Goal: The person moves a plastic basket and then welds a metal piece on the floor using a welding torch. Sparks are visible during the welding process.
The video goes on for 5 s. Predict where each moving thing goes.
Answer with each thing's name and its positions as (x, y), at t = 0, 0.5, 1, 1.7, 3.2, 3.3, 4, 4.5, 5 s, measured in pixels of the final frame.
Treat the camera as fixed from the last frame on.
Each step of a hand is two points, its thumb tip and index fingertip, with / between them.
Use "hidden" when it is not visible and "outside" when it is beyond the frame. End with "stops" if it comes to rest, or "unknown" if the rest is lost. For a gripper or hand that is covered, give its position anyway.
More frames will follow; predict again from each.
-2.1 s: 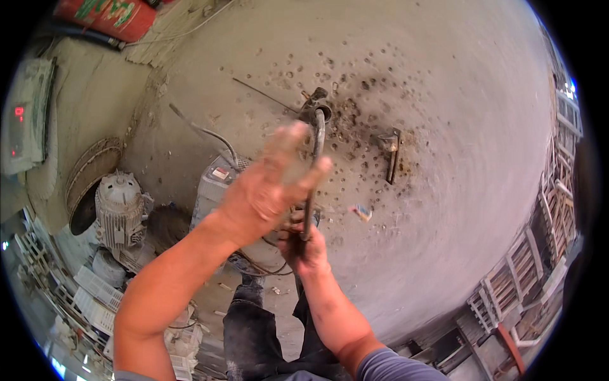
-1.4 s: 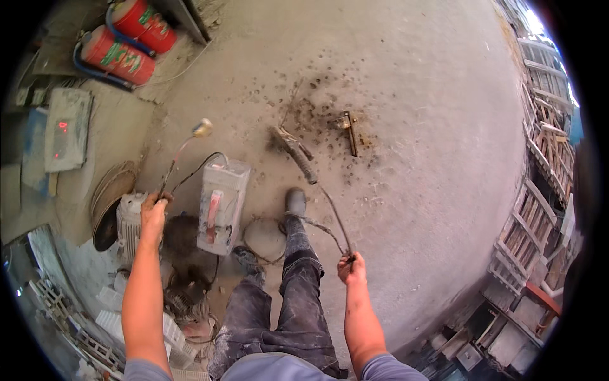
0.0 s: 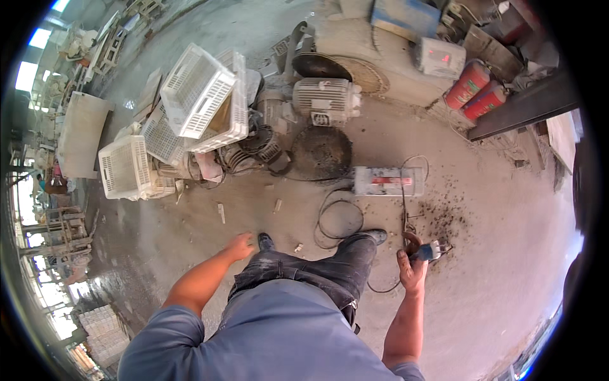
blue power plug with cord: (429, 251) (268, 208) (274, 205) (279, 220) (414, 255) (489, 225) (529, 133) (509, 69) (486, 21)
frayed welding ground cable: hidden hidden hidden (197, 155) (212, 265) (257, 261) (293, 158) (301, 127) (305, 110)
left hand: (255, 246)/(252, 236) (164, 253)/(165, 253) (183, 185)/(182, 184) (196, 160)/(195, 167) (119, 197)/(115, 197) (157, 196)/(143, 194) (159, 72)/(153, 87) (224, 97)/(222, 110) (283, 127)/(278, 134)
right hand: (399, 250)/(406, 234) (282, 212)/(298, 209) (291, 213)/(304, 211) (296, 228)/(308, 231) (424, 224)/(415, 223) (485, 206)/(475, 196) (518, 129)/(522, 136) (496, 74)/(510, 68) (478, 27)/(487, 25)

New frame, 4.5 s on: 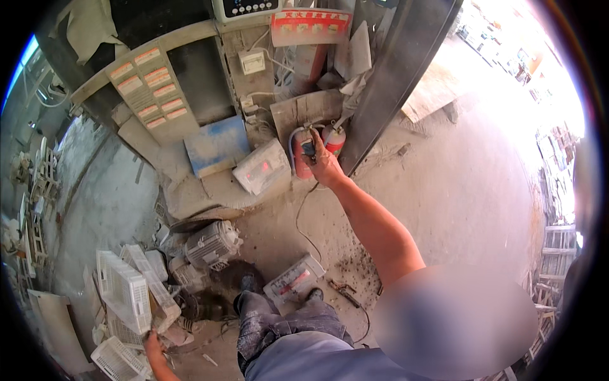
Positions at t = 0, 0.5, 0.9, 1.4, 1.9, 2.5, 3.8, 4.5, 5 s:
blue power plug with cord: (308, 148) (262, 101) (253, 126) (250, 123) (249, 122) (247, 120) (258, 136) stops
frayed welding ground cable: (201, 316) (198, 289) (200, 268) (209, 269) (211, 266) (205, 261) (202, 307) (251, 370) outside
left hand: (150, 326)/(155, 333) (194, 313)/(195, 318) (194, 317)/(192, 327) (203, 323)/(201, 333) (202, 318)/(200, 328) (200, 311)/(198, 319) (172, 330)/(176, 342) unknown
right hand: (303, 159)/(315, 131) (266, 114)/(275, 98) (257, 135)/(269, 130) (255, 127)/(269, 127) (255, 124)/(266, 124) (255, 123)/(265, 124) (325, 324)/(329, 322) outside (305, 375)/(295, 377)

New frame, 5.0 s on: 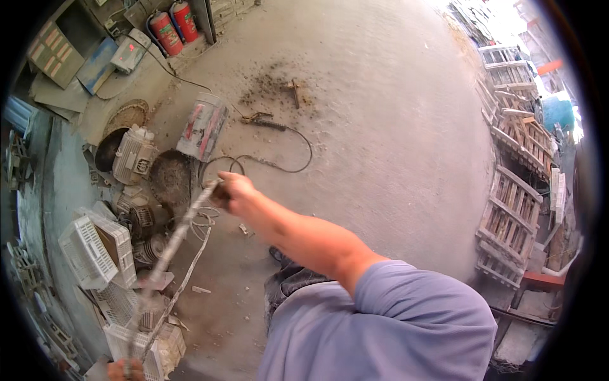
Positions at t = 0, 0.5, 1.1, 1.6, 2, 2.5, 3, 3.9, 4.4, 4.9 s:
welding electrode holder with rod: (265, 121) (265, 121) (265, 121) (265, 121) (265, 121) (265, 121) (264, 119) (354, 94) (350, 99) (346, 93)
frayed welding ground cable: (211, 189) (299, 183) (303, 109) (304, 109) (291, 124) (261, 181) (248, 242) (258, 100) (262, 114) (267, 104)
left hand: (122, 356)/(124, 352) (237, 271)/(242, 281) (274, 137)/(282, 153) (277, 129)/(284, 149) (276, 148)/(276, 157) (266, 245)/(254, 240) (256, 306)/(246, 311) (238, 109)/(232, 114) (234, 115)/(227, 119) (241, 110)/(234, 113)
right hand: (218, 172)/(209, 182) (292, 196)/(296, 187) (318, 148)/(316, 142) (317, 140)/(310, 129) (329, 156)/(313, 151) (308, 137)/(308, 132) (279, 134)/(278, 132) (365, 118)/(369, 116) (357, 123)/(364, 121) (304, 110)/(307, 101)

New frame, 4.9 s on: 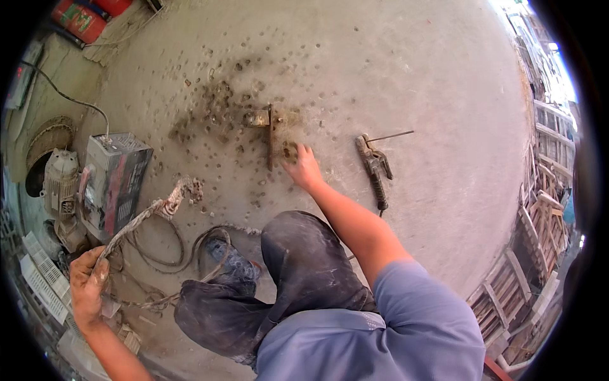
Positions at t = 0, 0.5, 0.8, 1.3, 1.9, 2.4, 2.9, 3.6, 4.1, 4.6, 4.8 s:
frayed welding ground cable: (177, 197) (172, 180) (174, 179) (190, 177) (213, 167) (223, 156) (244, 157) (255, 156) (244, 147) (244, 146) (249, 144)
rusty metal bracket: (268, 129) (275, 135) (279, 139) (269, 130) stops
left hand: (103, 265)/(102, 252) (98, 235)/(97, 221) (103, 237)/(103, 224) (110, 235)/(109, 219) (134, 233)/(136, 215) (140, 280)/(143, 254) (176, 250)/(174, 244) (207, 207)/(197, 195) (255, 150)/(233, 150) (260, 150)/(239, 140) (263, 154)/(237, 141)
right hand: (284, 162)/(293, 143) (272, 124)/(262, 110) (266, 118)/(257, 112) (239, 184)/(239, 193) (224, 155)/(212, 174) (227, 150)/(225, 151) (247, 171)/(256, 162) (255, 171)/(261, 160) (269, 181)/(277, 171) (376, 198)/(383, 193) (379, 193)/(388, 188)

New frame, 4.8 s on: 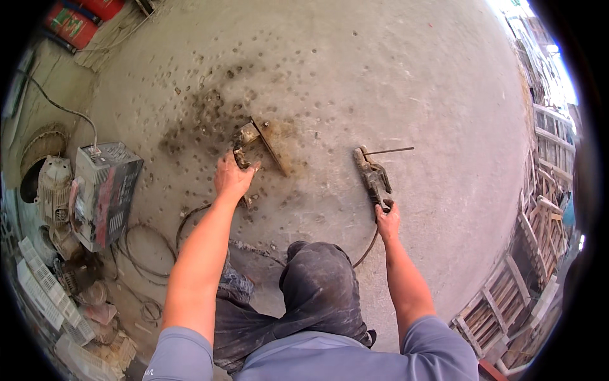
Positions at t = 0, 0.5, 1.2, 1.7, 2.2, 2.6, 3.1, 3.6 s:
frayed welding ground cable: (241, 156) (237, 160) (226, 158) (224, 158) stops
left hand: (255, 167)/(228, 153) (248, 169)/(228, 152) (218, 166)/(221, 143) (227, 167)/(215, 155) (223, 167)/(210, 159) (226, 172)/(211, 163) (220, 174)/(215, 162) (225, 172)/(214, 164)
right hand: (377, 205)/(386, 200) (368, 199)/(381, 189) stops

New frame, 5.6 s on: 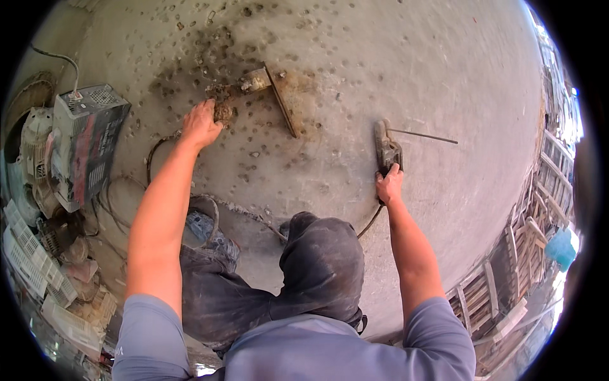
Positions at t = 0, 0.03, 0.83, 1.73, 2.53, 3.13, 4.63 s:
welding electrode holder with rod: (388, 150) (387, 152) (387, 149) (386, 151) (384, 174) (420, 187) (398, 179)
frayed welding ground cable: (223, 109) (222, 109) (223, 108) (228, 108) (233, 106) (240, 101) (238, 103)
left hand: (217, 124)/(210, 103) (216, 124)/(210, 102) (218, 125)/(211, 106) (225, 118)/(217, 102) (223, 118)/(215, 99) (231, 115)/(222, 93) (234, 122)/(222, 99)
right hand: (378, 174)/(392, 166) (377, 174)/(391, 166) (378, 174)/(392, 166) (376, 176)/(389, 167) (380, 199)/(398, 190) (396, 215)/(414, 197) (380, 215)/(382, 199)

